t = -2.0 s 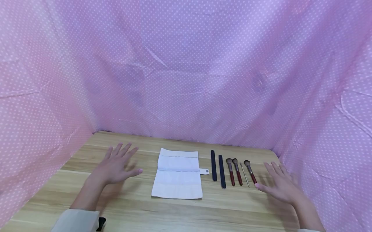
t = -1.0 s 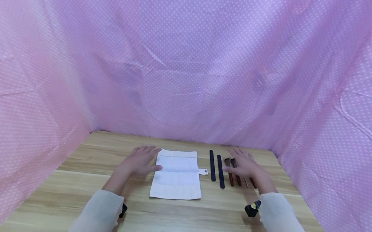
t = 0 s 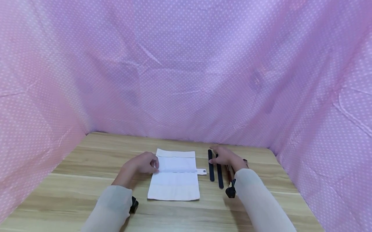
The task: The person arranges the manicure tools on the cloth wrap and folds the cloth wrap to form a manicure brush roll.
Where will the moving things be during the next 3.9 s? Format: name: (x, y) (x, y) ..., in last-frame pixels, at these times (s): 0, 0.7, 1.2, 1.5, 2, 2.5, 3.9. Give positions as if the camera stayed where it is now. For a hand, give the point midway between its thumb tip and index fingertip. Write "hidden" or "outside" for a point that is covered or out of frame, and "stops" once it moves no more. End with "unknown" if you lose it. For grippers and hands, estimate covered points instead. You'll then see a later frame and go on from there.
black nail file: (211, 166) (211, 166) (211, 166) (210, 165) (210, 164) (210, 161) (170, 147)
right hand: (209, 155) (207, 155) (207, 156) (207, 156) (208, 154) (208, 146) (173, 131)

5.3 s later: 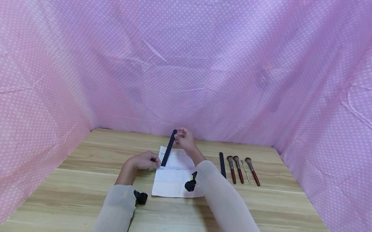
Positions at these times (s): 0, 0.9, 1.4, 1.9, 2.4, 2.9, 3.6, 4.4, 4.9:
black nail file: (169, 148) (169, 148) (167, 152) (166, 156) (164, 159) (163, 163) (162, 167) (161, 171) (161, 172)
right hand: (173, 133) (174, 134) (172, 137) (168, 143) (168, 145) (166, 149) (165, 153) (162, 160) (163, 159)

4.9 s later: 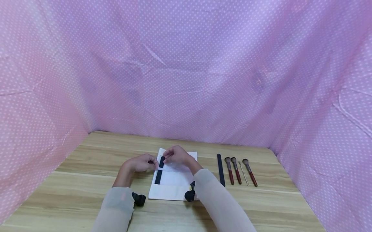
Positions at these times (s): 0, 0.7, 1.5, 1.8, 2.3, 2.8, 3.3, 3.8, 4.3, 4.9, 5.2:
black nail file: (221, 170) (221, 170) (221, 170) (221, 170) (221, 170) (223, 172) (223, 172) (223, 168) (217, 160) (194, 150) (184, 149)
left hand: (154, 170) (157, 165) (166, 171) (165, 173) (165, 174) (164, 174) (165, 174) (165, 173) (165, 172) stops
right hand: (162, 161) (180, 151) (208, 151) (216, 151) (217, 155) (216, 159) (216, 159) (217, 151) (214, 141) (197, 133) (188, 132)

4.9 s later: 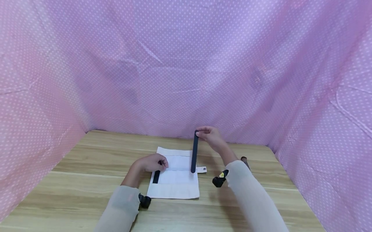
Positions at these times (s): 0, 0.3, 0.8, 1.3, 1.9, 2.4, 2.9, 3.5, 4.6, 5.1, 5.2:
black nail file: (195, 151) (184, 150) (176, 148) (177, 149) (175, 150) (173, 152) (172, 155) (169, 162) (167, 173) stops
right hand: (195, 133) (186, 131) (180, 131) (181, 132) (180, 135) (176, 139) (175, 141) (171, 149) (167, 160) (172, 159) (175, 157)

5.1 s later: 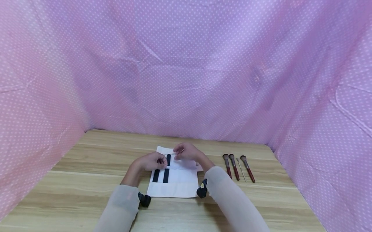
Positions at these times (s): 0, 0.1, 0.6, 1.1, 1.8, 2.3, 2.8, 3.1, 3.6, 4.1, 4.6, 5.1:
red-handled brush: (228, 167) (228, 167) (228, 167) (228, 167) (228, 167) (224, 167) (221, 166) (220, 166) (207, 154) (192, 146) (181, 147) (177, 151)
left hand: (163, 169) (163, 169) (163, 170) (164, 169) (164, 169) (166, 167) (171, 168) stops
right hand: (172, 157) (175, 155) (198, 150) (219, 155) (223, 162) (217, 163) (214, 163) (213, 162) (201, 150) (186, 140) (179, 138) (177, 141)

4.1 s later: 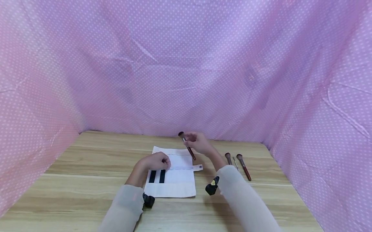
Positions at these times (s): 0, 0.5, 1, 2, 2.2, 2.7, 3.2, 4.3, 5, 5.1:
red-handled brush: (188, 146) (177, 147) (173, 151) (172, 162) (171, 166) (171, 170) (171, 172) stops
right hand: (182, 140) (175, 139) (173, 141) (169, 153) (170, 157) (170, 161) (170, 164) (216, 152) (226, 159) (227, 160)

